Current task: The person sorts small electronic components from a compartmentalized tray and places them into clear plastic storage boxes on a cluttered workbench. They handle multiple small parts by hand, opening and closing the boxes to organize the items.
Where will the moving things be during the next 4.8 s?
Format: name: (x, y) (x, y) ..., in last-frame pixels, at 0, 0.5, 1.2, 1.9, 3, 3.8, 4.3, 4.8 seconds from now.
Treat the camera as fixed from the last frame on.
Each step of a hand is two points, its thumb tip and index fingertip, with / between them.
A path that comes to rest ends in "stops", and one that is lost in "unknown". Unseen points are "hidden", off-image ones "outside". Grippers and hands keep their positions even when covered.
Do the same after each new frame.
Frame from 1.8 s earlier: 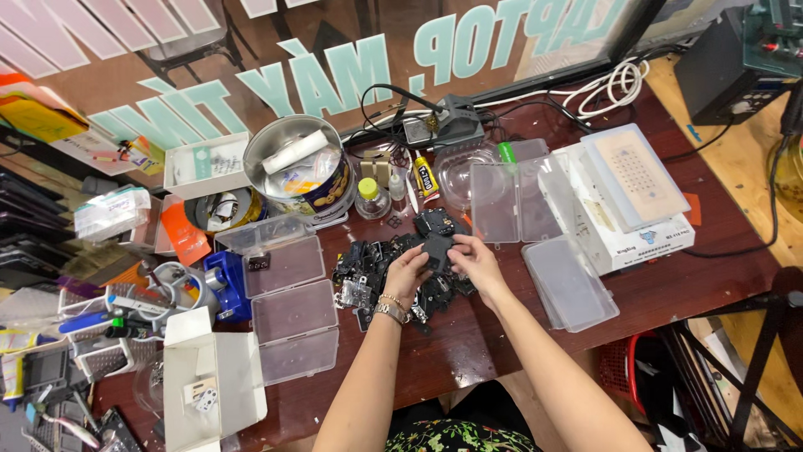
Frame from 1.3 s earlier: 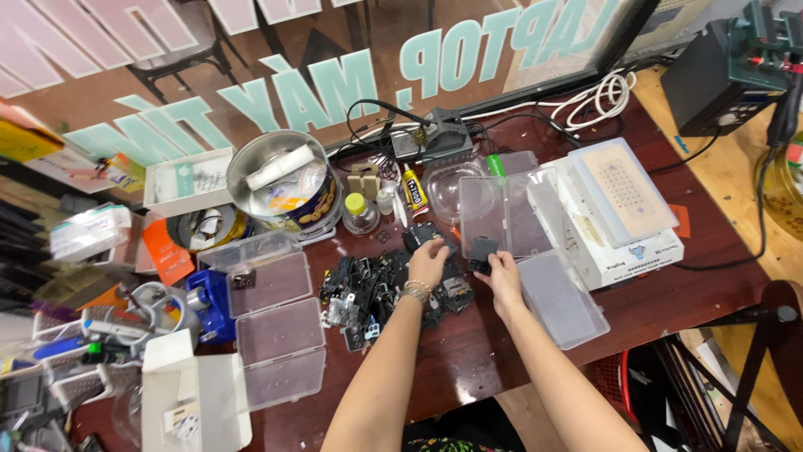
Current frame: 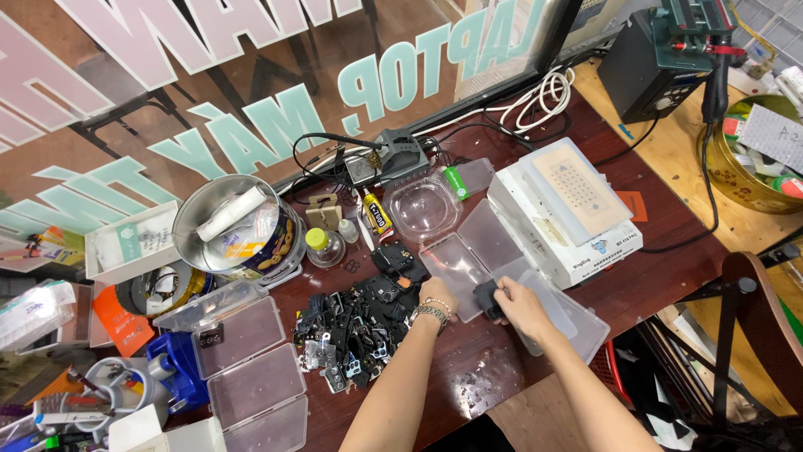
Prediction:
black plastic phone cover plate: (488, 298) (482, 292) (434, 251) stops
black phone plate with white markings: hidden hidden hidden hidden (414, 306) (425, 302) (449, 258) (445, 259)
left hand: (455, 303)/(445, 300) (447, 293)/(439, 292) (435, 288)/(433, 278) (387, 295)/(390, 289) (397, 316)/(398, 310) (411, 300)/(413, 293) (441, 293)/(444, 289) (508, 322)/(497, 318)
right hand: (497, 291)/(496, 295) (486, 282)/(489, 287) (440, 264)/(442, 242) (430, 282)/(429, 277) (426, 351)/(418, 310) (441, 303)/(439, 297) (457, 268)/(466, 257) (556, 298)/(566, 293)

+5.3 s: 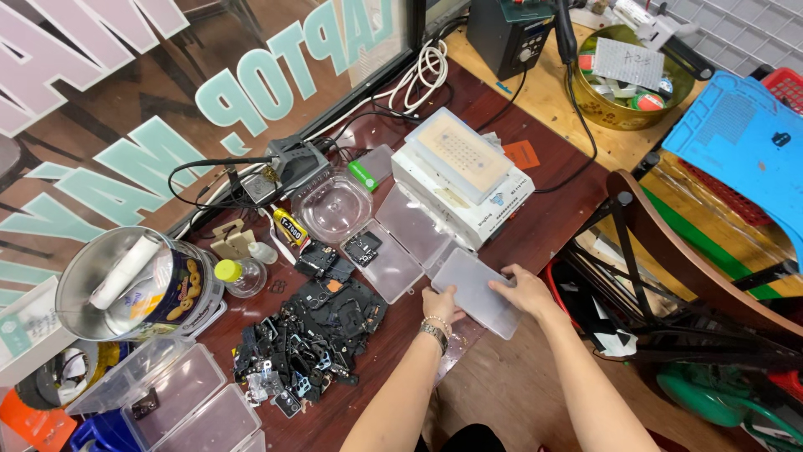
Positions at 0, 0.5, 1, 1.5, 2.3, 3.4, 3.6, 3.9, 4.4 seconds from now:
black phone frame piece: hidden hidden hidden (329, 308) (308, 293) (361, 248) (355, 245) (398, 236) (359, 240)
black phone plate with camera cutout: hidden hidden hidden hidden hidden (343, 288) (335, 287) (337, 284) (331, 275)
left hand: (454, 286)/(441, 287) (443, 285)/(447, 302) (375, 306)/(375, 302) (310, 316)/(313, 315) (304, 298)/(307, 287) (333, 293)/(331, 285) (323, 291)/(322, 283) (324, 282)/(323, 276) (325, 283)/(320, 271)
right hand: (491, 285)/(506, 271) (490, 281)/(504, 266) (401, 304)/(392, 295) (343, 303)/(339, 289) (313, 300)/(305, 284) (362, 258)/(372, 233) (360, 259)/(366, 231) (390, 247)/(399, 236) (364, 253)/(364, 226)

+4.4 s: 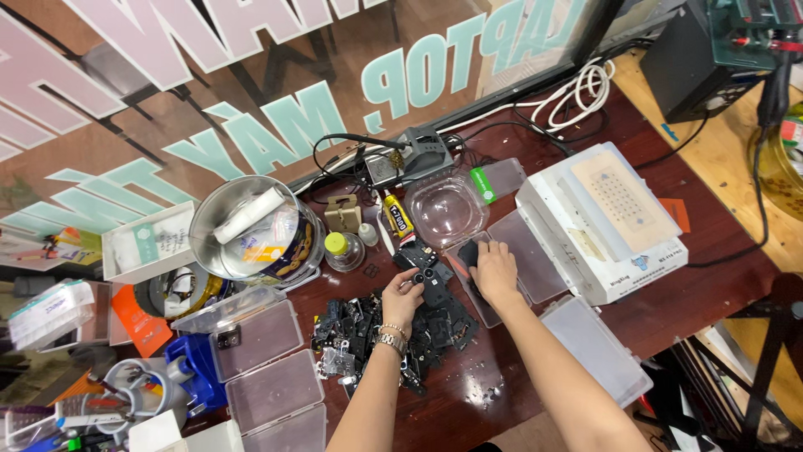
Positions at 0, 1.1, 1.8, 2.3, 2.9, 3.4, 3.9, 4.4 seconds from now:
frosted hinged plastic box: (596, 352) (596, 352) (596, 352) (596, 352) (581, 333) (558, 334) (517, 343) (514, 338)
black plastic phone cover plate: hidden hidden (490, 259) (466, 265) (524, 311) (510, 327) (442, 309) (445, 296)
black phone plate with camera cutout: (430, 279) (453, 287) hidden hidden hidden hidden hidden hidden
left hand: (422, 285)/(419, 271) (439, 289)/(435, 280) (452, 295)/(452, 289) (461, 278)/(453, 268) (526, 305)/(525, 305) (507, 305)/(514, 302) (459, 308)/(453, 301) (469, 302)/(446, 299)
right hand: (471, 269)/(480, 242) (459, 298)/(473, 282) (504, 262)/(505, 253) (478, 269)/(473, 266) (561, 357)/(608, 307) (538, 360)/(591, 305) (522, 377)/(533, 339) (551, 386)/(538, 378)

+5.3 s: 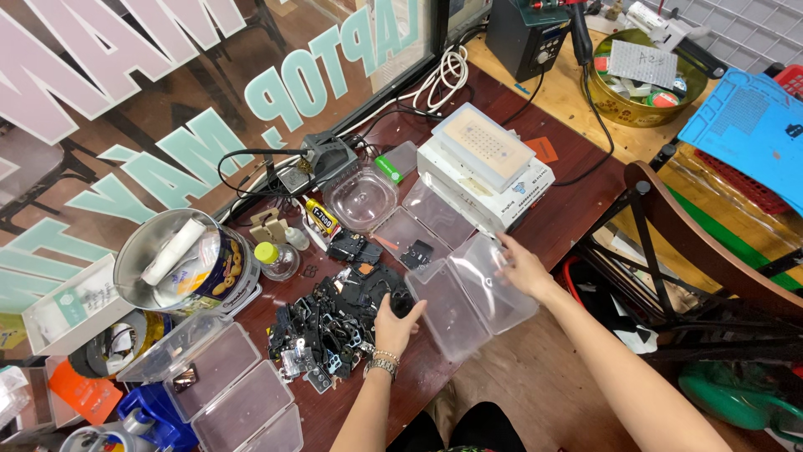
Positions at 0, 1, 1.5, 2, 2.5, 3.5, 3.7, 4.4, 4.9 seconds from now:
black plastic phone cover plate: (400, 303) (411, 286) (436, 288) (436, 295) (437, 298) (446, 291) (444, 299) (418, 300) (418, 300)
left hand: (422, 305)/(390, 294) (418, 288)/(406, 285) (442, 300)/(437, 286) (427, 304)/(425, 297) (424, 311)/(423, 300) (444, 292)/(443, 285) (437, 296)/(436, 287) (387, 309)/(381, 292) (343, 289)/(348, 287)
right hand: (509, 271)/(498, 232) (486, 273)/(482, 249) (446, 289)/(438, 274) (450, 293)/(443, 278) (456, 297)/(449, 279) (439, 297)/(456, 287) (449, 303)/(450, 290) (423, 295)/(425, 283) (381, 289)/(376, 279)

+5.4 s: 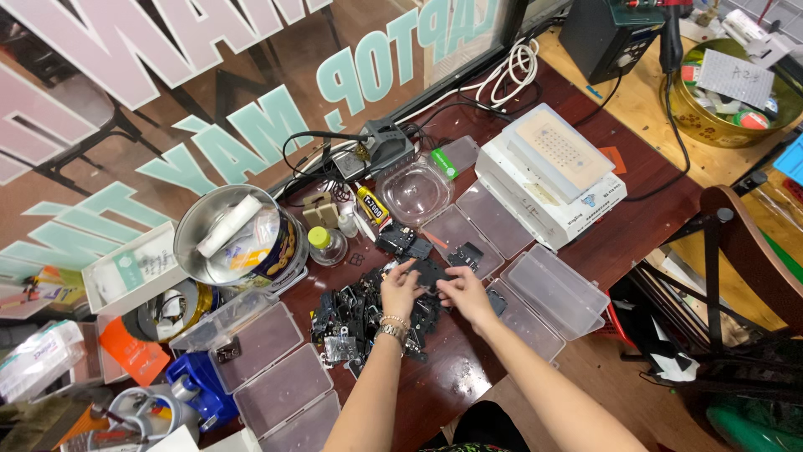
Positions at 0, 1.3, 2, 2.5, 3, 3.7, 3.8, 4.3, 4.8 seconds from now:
black phone plate with round coil: hidden (421, 290) (432, 287) (464, 250) (445, 246) (464, 259) stops
left hand: (415, 271)/(414, 262) (398, 287)/(396, 281) (405, 283)/(406, 279) (397, 276)/(398, 272) (392, 291)/(392, 288) (413, 296)/(409, 292) (414, 300)/(411, 300) (382, 293)/(382, 287) (393, 283)/(397, 274)
right hand: (442, 284)/(442, 277) (419, 316)/(434, 282) (452, 293)/(449, 281) (478, 253)/(480, 241) (436, 269)/(436, 252) (430, 303)/(421, 281) (429, 302)/(420, 281) (419, 284)/(420, 279) (421, 277)/(419, 269)

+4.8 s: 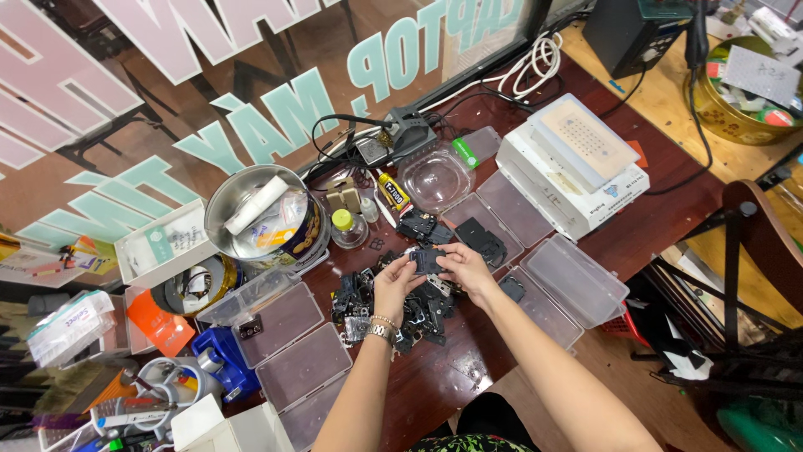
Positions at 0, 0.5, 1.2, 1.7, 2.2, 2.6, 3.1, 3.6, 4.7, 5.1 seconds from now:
dark grey phone cover plate: (427, 260) (495, 273) (518, 306) stops
small camera lens frame: hidden hidden hidden hidden (391, 295) (401, 292) (423, 280) (425, 283) (274, 365) hidden
left hand: (412, 264)/(416, 256) (460, 278)/(462, 268) (497, 315)/(506, 307) (450, 286)/(451, 279) (374, 301)/(377, 296) (393, 293)/(395, 286) (404, 309)/(405, 297) (398, 304)/(397, 301) (253, 361)/(252, 344) (266, 349)/(262, 334)
right hand: (439, 259)/(437, 251) (503, 279)/(505, 273) (526, 316)/(534, 319) (465, 280)/(468, 279) (400, 303)/(409, 293) (408, 286)/(405, 286) (424, 278)/(423, 277) (429, 285)/(426, 283) (281, 360)/(282, 353) (292, 349)/(290, 344)

